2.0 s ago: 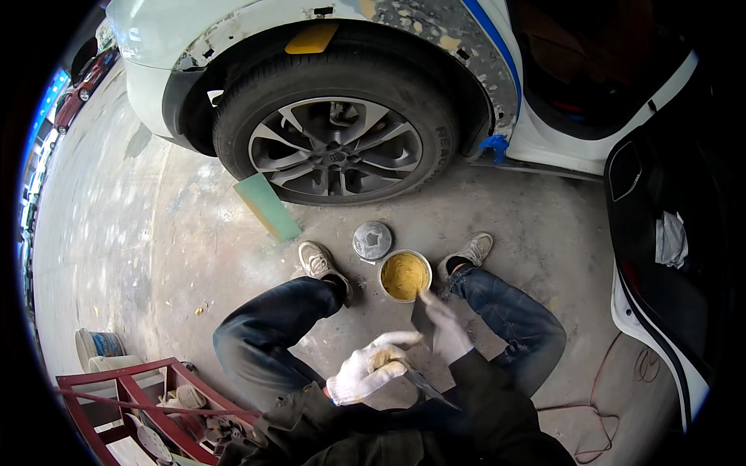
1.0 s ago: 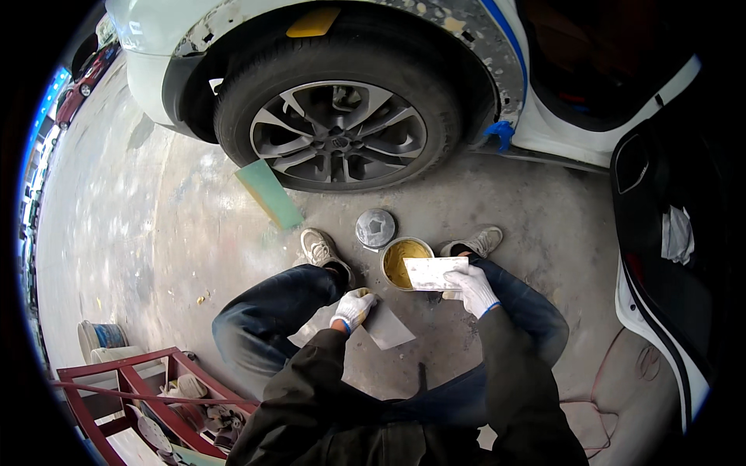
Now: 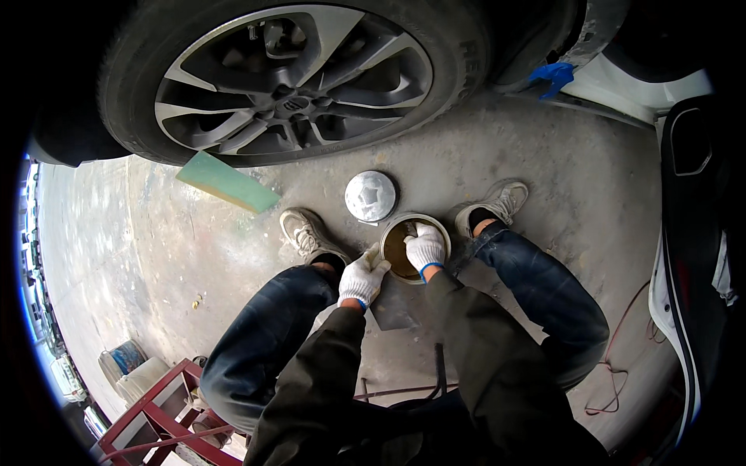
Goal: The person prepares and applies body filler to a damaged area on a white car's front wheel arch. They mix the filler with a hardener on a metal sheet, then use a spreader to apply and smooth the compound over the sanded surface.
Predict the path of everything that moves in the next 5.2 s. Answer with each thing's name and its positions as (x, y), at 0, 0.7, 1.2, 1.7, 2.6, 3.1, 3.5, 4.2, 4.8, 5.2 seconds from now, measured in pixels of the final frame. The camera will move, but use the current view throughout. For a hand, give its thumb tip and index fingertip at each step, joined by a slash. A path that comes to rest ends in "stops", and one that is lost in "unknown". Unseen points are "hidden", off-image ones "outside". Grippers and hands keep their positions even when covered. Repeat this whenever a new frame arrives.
metal mixing sheet: (393, 310) (390, 309) (395, 310) (419, 332) (417, 463) (404, 438) (410, 409) (354, 281) (394, 314) (409, 308)
metal spreader blade: (411, 231) (411, 242) (410, 250) (490, 279) (476, 461) (515, 385) (533, 366) (493, 284) (430, 240) (413, 222)
left hand: (387, 264)/(376, 248) (383, 267)/(375, 250) (387, 270)/(373, 262) (384, 303)/(390, 296) (361, 451)/(366, 423) (311, 421)/(313, 399) (307, 399)/(308, 384) (278, 300)/(287, 267) (373, 291)/(379, 290) (393, 286)/(399, 286)
right hand: (410, 235)/(414, 226) (400, 243)/(398, 240) (421, 248)/(419, 241) (504, 291)/(503, 273) outside (553, 392)/(556, 390) (524, 386)/(516, 374) (515, 292)/(510, 277) (436, 240)/(443, 237) (416, 231)/(420, 229)

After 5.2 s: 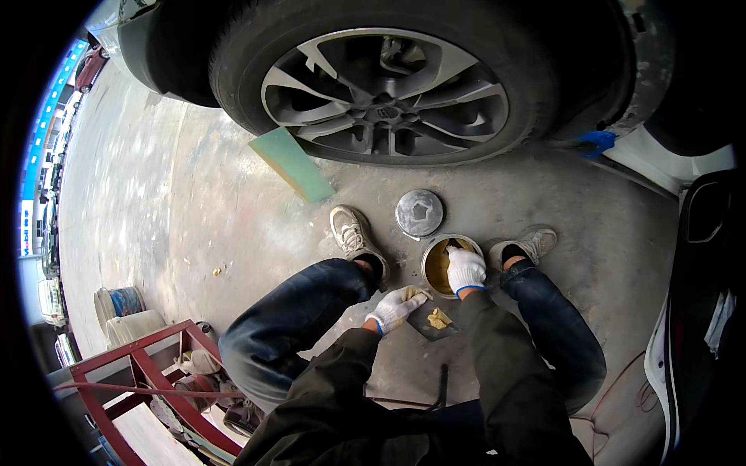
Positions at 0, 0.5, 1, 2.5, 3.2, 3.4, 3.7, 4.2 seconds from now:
metal mixing sheet: (434, 320) (430, 322) (451, 321) (403, 290) (422, 379) (426, 396) (390, 378) (322, 346)
metal spreader blade: (452, 246) (452, 268) (516, 320) (528, 292) (483, 335) (482, 334) (456, 316) (264, 283)
left hand: (424, 297)/(428, 299) (420, 298)/(424, 299) (413, 290)/(425, 287) (339, 271)/(354, 258) (398, 329)/(413, 327) (404, 347)/(421, 342) (342, 342)/(362, 333) (265, 314)/(283, 308)
right hand: (453, 254)/(456, 254) (459, 269)/(456, 262) (534, 337)/(524, 316) (544, 311)/(538, 295) (479, 323)/(454, 326) (462, 319)/(423, 318) (469, 337)/(457, 332) (442, 255)/(438, 235)

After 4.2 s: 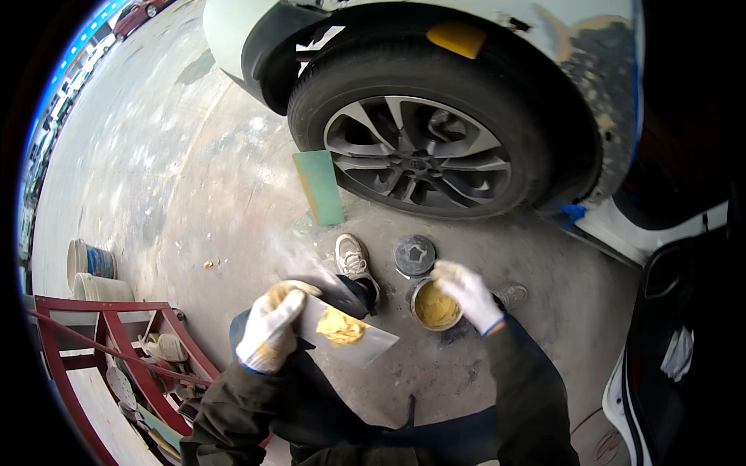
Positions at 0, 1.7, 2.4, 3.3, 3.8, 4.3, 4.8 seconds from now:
metal mixing sheet: (345, 332) (343, 296) (363, 275) (330, 277) (280, 296) (315, 280) (332, 266)
metal spreader blade: (305, 268) (302, 242) (298, 222) (269, 229) (245, 249) (257, 237) (276, 228)
can of yellow body filler: (436, 305) (438, 305) hidden hidden (340, 287) hidden hidden
round metal can lid: (415, 255) (439, 300) hidden hidden (339, 283) hidden hidden
left hand: (301, 295)/(314, 294) (293, 265)/(307, 262) (311, 242)/(331, 238) (286, 250)/(303, 244) (232, 267)/(245, 264) (267, 255)/(284, 254) (286, 243)/(303, 239)
right hand: (439, 284)/(436, 268) (433, 328)/(436, 329) (429, 320)/(428, 311) (446, 320)/(445, 316) (365, 287)/(372, 275) (391, 256)/(391, 261) (424, 252)/(417, 255)

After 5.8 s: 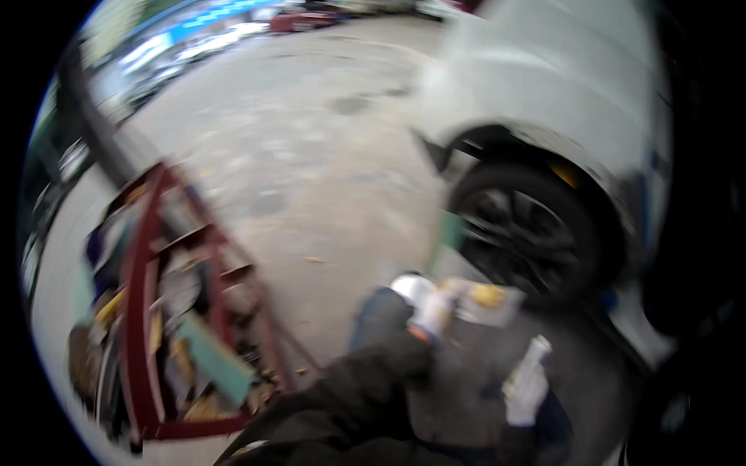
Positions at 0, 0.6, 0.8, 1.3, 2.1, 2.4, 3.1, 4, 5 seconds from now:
metal mixing sheet: (485, 304) (484, 323) (486, 328) (477, 316) (483, 334) (496, 342) (503, 346) stops
metal spreader blade: (458, 259) (466, 284) (470, 287) (456, 281) (468, 295) (482, 300) stops
white hardener tube: (533, 359) (495, 375) (493, 373) (493, 375) (490, 385) (497, 385) (506, 385) stops
left hand: (461, 284)/(469, 284) (460, 299)/(467, 299) (463, 302)/(469, 302) (449, 295)/(455, 293) (461, 310)/(466, 309) (476, 317)/(481, 315) (483, 323)/(489, 319) stops
right hand: (532, 371)/(525, 366) (509, 363)/(498, 361) (508, 360)/(497, 356) (511, 364)/(507, 356) (504, 365)/(494, 367) (511, 365)/(503, 369) (520, 369)/(513, 369) stops

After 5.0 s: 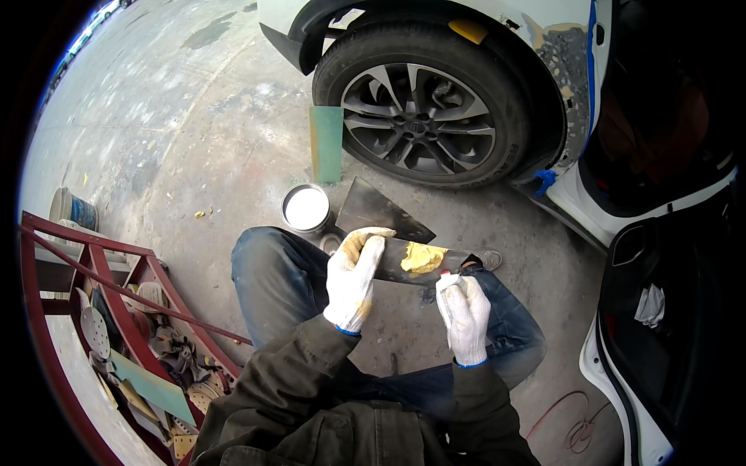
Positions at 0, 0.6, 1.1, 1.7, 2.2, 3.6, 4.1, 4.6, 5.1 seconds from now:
metal mixing sheet: (421, 262) (427, 267) (429, 267) (423, 264) (418, 261) (255, 223) (326, 226) (419, 231) (382, 241)
metal spreader blade: (378, 212) (385, 215) (388, 215) (383, 215) (380, 215) (202, 216) (387, 213) (483, 261) (474, 262)
white hardener tube: (446, 298) (452, 301) (454, 299) (455, 298) (448, 300) hidden hidden (312, 202) (312, 202)
right hand: (452, 287)/(444, 285) (460, 289)/(452, 292) (460, 286)/(453, 285) (462, 283)/(455, 285) (452, 283)/(446, 291) (342, 197)/(339, 197) (416, 218)/(396, 215) (500, 254)/(473, 241) (483, 260)/(479, 242)

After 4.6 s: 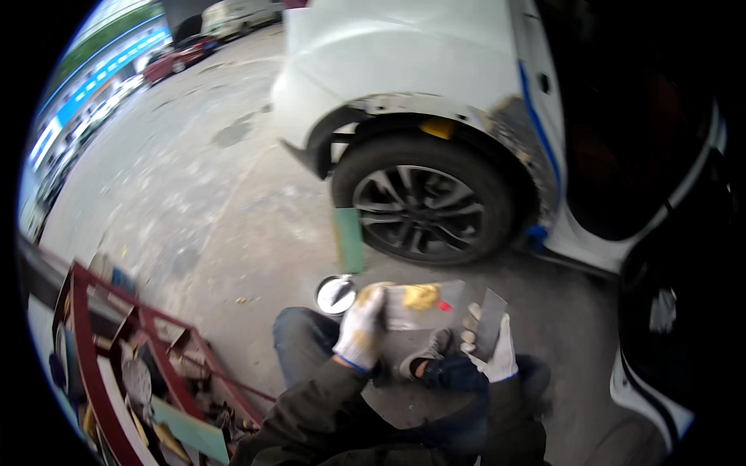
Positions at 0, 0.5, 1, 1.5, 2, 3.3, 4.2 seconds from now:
metal mixing sheet: (421, 305) (395, 316) (399, 316) (415, 331) (462, 327) (459, 310) (444, 315)
metal spreader blade: (486, 325) (467, 323) (445, 320) (448, 326) (497, 330) (512, 312) (492, 313)
left hand: (381, 291)/(393, 287) (352, 299)/(361, 293) (362, 302)/(375, 296) (421, 338)/(423, 327) (442, 301)/(443, 300) (432, 294)/(434, 291) (424, 296)/(427, 293)
right hand: (500, 316)/(476, 310) (473, 320)/(470, 308) (454, 308)/(452, 310) (465, 309)/(457, 318) (499, 336)/(491, 319) (497, 335)/(495, 322) (472, 342)/(467, 327)

